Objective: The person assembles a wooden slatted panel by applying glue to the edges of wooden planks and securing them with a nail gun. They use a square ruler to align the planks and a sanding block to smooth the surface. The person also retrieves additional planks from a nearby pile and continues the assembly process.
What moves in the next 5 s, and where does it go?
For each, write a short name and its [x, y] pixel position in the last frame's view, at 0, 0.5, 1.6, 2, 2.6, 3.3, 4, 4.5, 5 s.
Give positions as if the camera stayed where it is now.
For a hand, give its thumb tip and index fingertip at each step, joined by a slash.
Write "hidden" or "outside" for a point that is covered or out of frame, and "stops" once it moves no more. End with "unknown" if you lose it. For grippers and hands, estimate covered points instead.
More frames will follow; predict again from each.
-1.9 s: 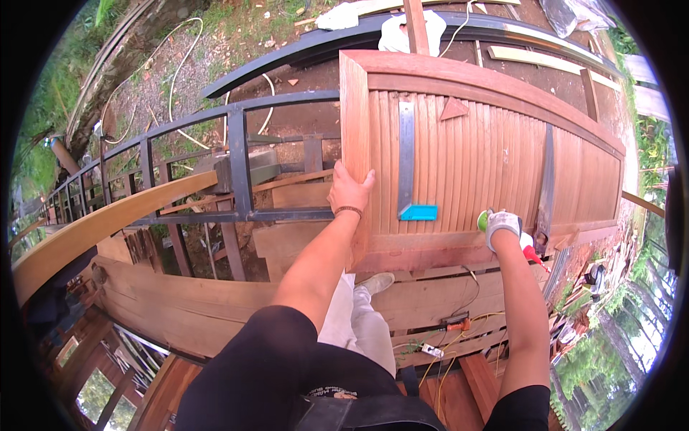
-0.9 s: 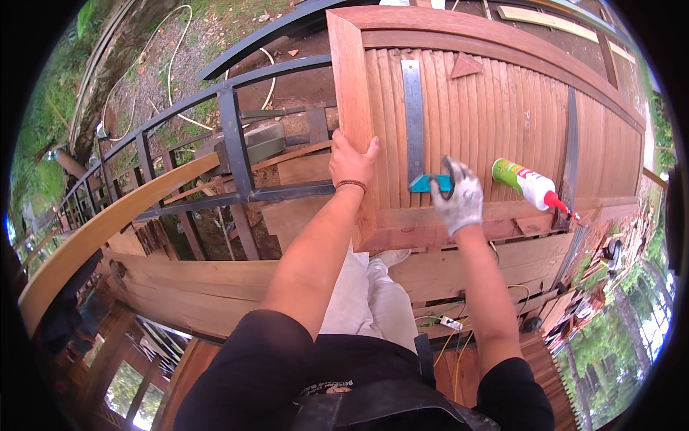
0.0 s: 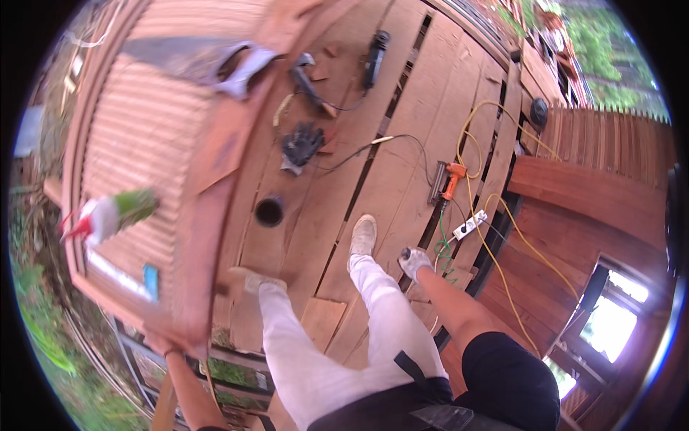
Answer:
orange pneumatic nail gun: [449, 181] [453, 179] [231, 325] [202, 335] [208, 347] [134, 291] [137, 305] [79, 255] [79, 255]
left hand: [148, 325]/[144, 322] [120, 332]/[129, 335] [153, 304]/[157, 296] [163, 293]/[162, 286] [162, 298]/[161, 289] [160, 303]/[159, 294] [161, 302]/[161, 293] [118, 276]/[130, 277] [120, 277]/[131, 277]
right hand: [402, 255]/[406, 254] [449, 188]/[458, 189] [253, 345]/[256, 331] [217, 352]/[217, 343] [223, 364]/[222, 356] [140, 307]/[142, 297] [141, 319]/[140, 307] [82, 269]/[86, 264] [83, 271]/[87, 259]

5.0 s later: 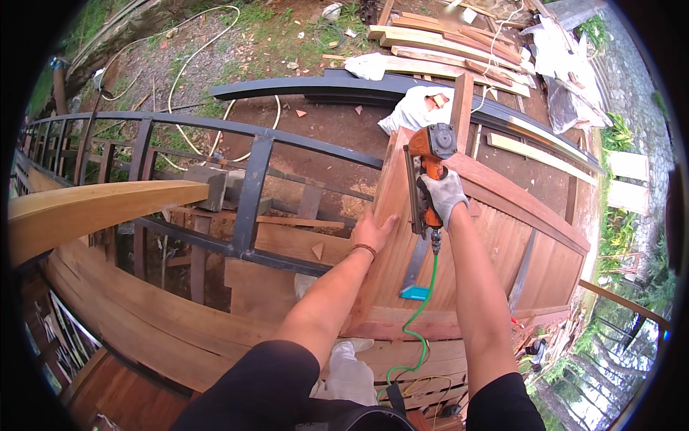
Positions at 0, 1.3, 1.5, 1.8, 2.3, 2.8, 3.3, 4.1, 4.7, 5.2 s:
orange pneumatic nail gun: [430, 166] [376, 397] [378, 394] [376, 390] [389, 389] [416, 358] [413, 356] [415, 354] [393, 290] [285, 263]
left hand: [393, 217]/[372, 209] [333, 307]/[334, 312] [332, 305]/[335, 309] [333, 304]/[335, 308] [326, 293]/[324, 294] [360, 147]/[359, 152] [383, 108]/[380, 125] [379, 111]/[380, 128] [390, 325]/[386, 312] [271, 272]/[284, 266]
right hand: [421, 178]/[425, 180] [365, 406]/[372, 403] [366, 402]/[372, 400] [365, 399]/[369, 397] [377, 398]/[382, 395] [405, 367]/[408, 366] [404, 366]/[404, 368] [406, 365]/[409, 366] [386, 324]/[404, 293] [346, 283]/[341, 256]

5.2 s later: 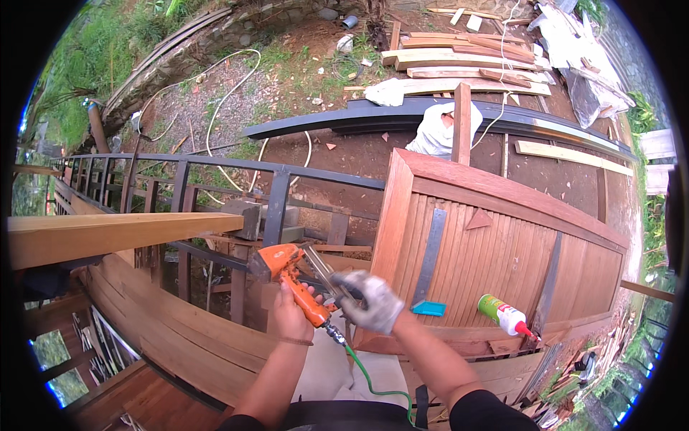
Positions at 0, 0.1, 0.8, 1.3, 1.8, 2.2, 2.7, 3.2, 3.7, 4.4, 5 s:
orange pneumatic nail gun: [298, 276] [291, 273] [318, 205] [346, 185] [355, 181] [360, 180] [362, 177] [360, 173] [359, 172] [360, 173] [347, 183]
left hand: [285, 282]/[298, 278] [278, 282]/[291, 277] [319, 215]/[324, 212] [349, 193]/[353, 193] [359, 191]/[363, 189] [365, 188]/[369, 186] [366, 184]/[373, 183] [366, 182]/[369, 174] [366, 182]/[369, 173] [366, 183]/[369, 176] [351, 196]/[353, 187]
right hand: [348, 294]/[342, 269] [393, 228]/[401, 209] [408, 164]/[426, 155] [440, 160]/[445, 160] [461, 161]/[464, 163] stops

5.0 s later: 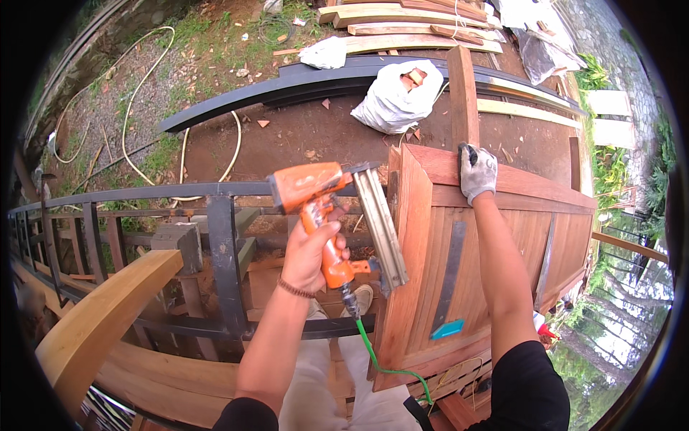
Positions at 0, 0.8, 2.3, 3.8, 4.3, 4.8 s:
orange pneumatic nail gun: [327, 211] [307, 357] [424, 386] [383, 377] [383, 377] hidden
left hand: [335, 228]/[331, 208] [361, 403]/[348, 384] [444, 364]/[436, 363] [441, 387]/[433, 388] [570, 397]/[570, 398] [514, 385]/[511, 383]
right hand: [463, 146]/[463, 150] outside/[379, 416] [437, 408]/[437, 405] [414, 367]/[411, 366] [460, 394]/[455, 389] [485, 380]/[479, 373]

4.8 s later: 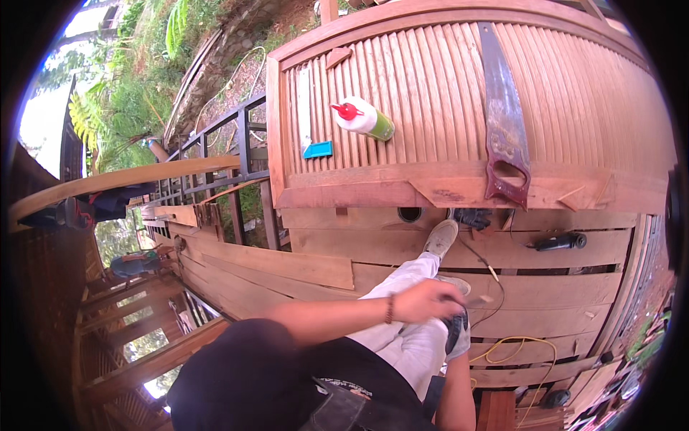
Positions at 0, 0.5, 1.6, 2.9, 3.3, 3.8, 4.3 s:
steel try square with turquoise handle: [307, 119] [307, 119] hidden hidden hidden hidden [656, 199]
left hand: [461, 320]/[465, 318] [329, 167]/[324, 156] [406, 245]/[395, 236] unknown
right hand: [462, 318]/[459, 302] [478, 303]/[470, 299] [488, 376]/[482, 377] unknown

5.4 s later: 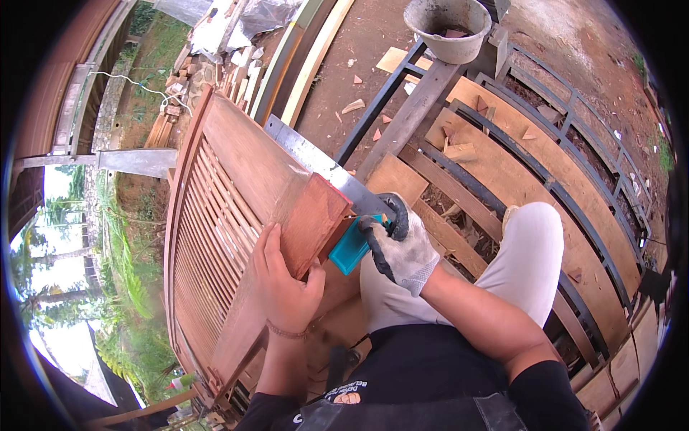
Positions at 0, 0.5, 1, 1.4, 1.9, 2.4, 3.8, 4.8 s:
steel try square with turquoise handle: [335, 178] [333, 179] [330, 170] [326, 164] [403, 94] [309, 183] [339, 156] [329, 127]
left hand: [307, 262]/[279, 227] [309, 262]/[279, 228] [314, 254]/[281, 224] [315, 253]/[287, 221] [308, 259]/[282, 229] [329, 231]/[314, 204] [355, 227]/[351, 211] [322, 241]/[329, 217]
right hand: [370, 225]/[369, 217] [374, 231]/[369, 214] [368, 206]/[366, 202] [375, 203]/[374, 200] [435, 177]/[432, 170] [372, 203]/[365, 197] [379, 199]/[371, 196] [360, 181]/[347, 167]

